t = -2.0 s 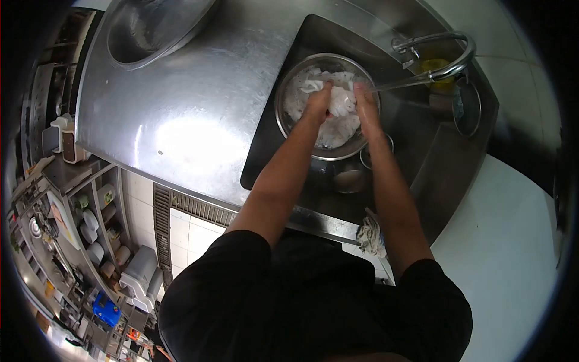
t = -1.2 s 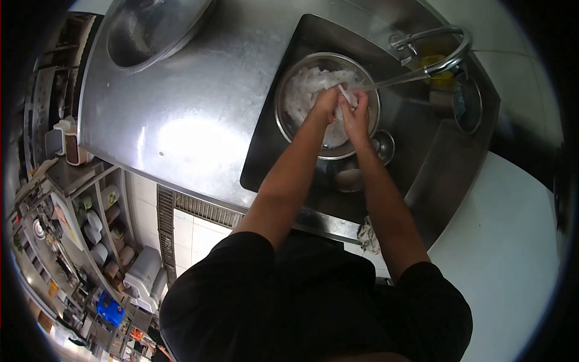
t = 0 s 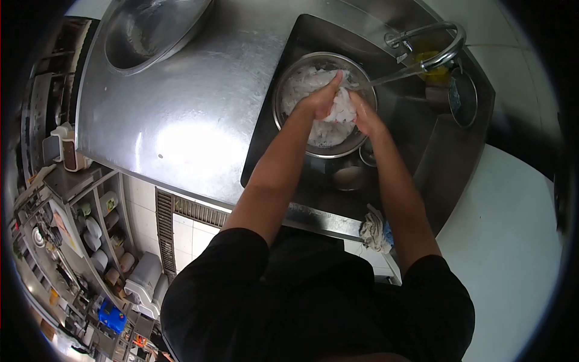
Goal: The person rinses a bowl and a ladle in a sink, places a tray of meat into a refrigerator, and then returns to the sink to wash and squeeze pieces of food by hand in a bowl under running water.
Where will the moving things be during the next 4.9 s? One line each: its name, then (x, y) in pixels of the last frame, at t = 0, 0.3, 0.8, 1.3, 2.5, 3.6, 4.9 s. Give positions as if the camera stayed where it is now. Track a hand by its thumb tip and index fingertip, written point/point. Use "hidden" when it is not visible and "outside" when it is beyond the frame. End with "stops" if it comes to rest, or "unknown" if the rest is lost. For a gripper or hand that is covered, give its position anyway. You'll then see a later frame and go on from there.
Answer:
clump of white food pieces: (342, 106) (347, 90) (339, 86) (336, 85) (342, 97) (336, 109) (341, 93)
left hand: (340, 74)/(354, 100) (355, 92)/(349, 90) (350, 93)/(337, 81) (346, 92)/(329, 88) (337, 86)/(342, 94) (330, 98)/(334, 102) (349, 89)/(341, 87)
right hand: (348, 89)/(338, 91) (356, 82)/(348, 85) (349, 74)/(338, 76) (350, 78)/(345, 85) (339, 95)/(347, 90) (340, 94)/(338, 100) (354, 82)/(344, 90)

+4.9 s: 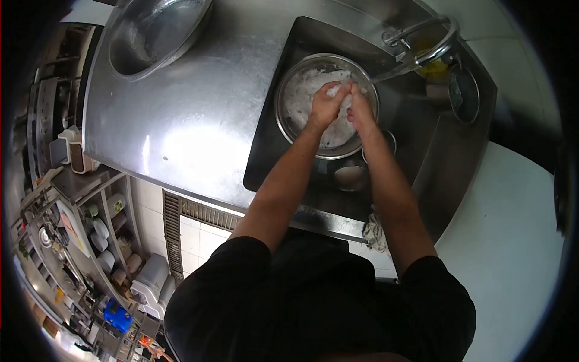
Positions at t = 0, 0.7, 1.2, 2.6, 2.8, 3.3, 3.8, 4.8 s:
left hand: (348, 89)/(341, 87) (324, 86)/(346, 96) (345, 77)/(340, 86) (330, 77)/(340, 78) (333, 75)/(331, 79) (344, 68)/(345, 84) (348, 68)/(350, 84) (344, 87)/(349, 90)
right hand: (353, 83)/(344, 91) (346, 85)/(343, 89) (347, 86)/(352, 87) (347, 85)/(346, 86) (345, 91)/(348, 90) (344, 92)/(351, 89) (344, 93)/(349, 92) (355, 93)/(352, 88)

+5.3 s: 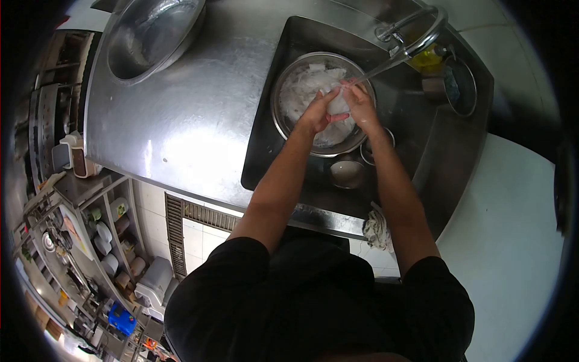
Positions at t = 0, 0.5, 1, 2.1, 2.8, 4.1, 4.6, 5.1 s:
clump of white food pieces: (338, 101) (335, 94) (341, 93) (337, 95) (339, 90) (346, 85) (345, 85) (340, 78)
left hand: (335, 88)/(337, 88) (332, 87)/(336, 83) (344, 96)/(342, 85) (331, 73)/(335, 79) (331, 68)/(341, 77) (335, 64)/(347, 78) (340, 68)/(332, 72) (343, 71)/(331, 72)

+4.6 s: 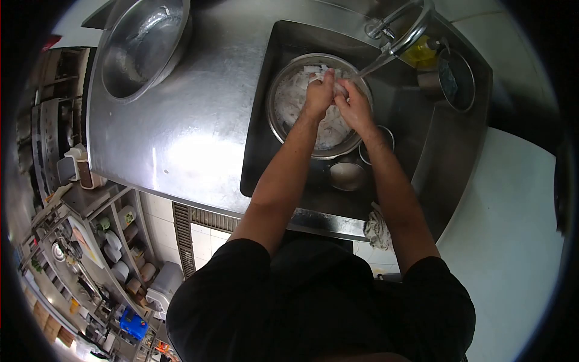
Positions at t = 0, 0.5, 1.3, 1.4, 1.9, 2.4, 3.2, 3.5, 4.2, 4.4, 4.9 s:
clump of white food pieces: (337, 87) (331, 80) (327, 93) (327, 93) (328, 82) (325, 83) (331, 87) (335, 85) (338, 90) (334, 89) (327, 88)
left hand: (330, 70)/(324, 74) (334, 73)/(322, 74) (338, 81)/(334, 82) (339, 83)/(334, 84) (318, 72)/(326, 76) (313, 69)/(323, 76) (322, 76)/(329, 75) (321, 80)/(329, 76) (342, 87)/(338, 89) (338, 83)/(334, 86) (331, 80)/(327, 81)
right hand: (337, 96)/(340, 82) (336, 95)/(336, 86) (333, 91)/(330, 87) (336, 91)/(333, 86) (330, 93)/(336, 76) (328, 98)/(333, 81) (340, 84)/(343, 77) (336, 91)/(339, 80) (342, 90)/(343, 83) (341, 85)/(341, 78) (334, 79)/(330, 78)

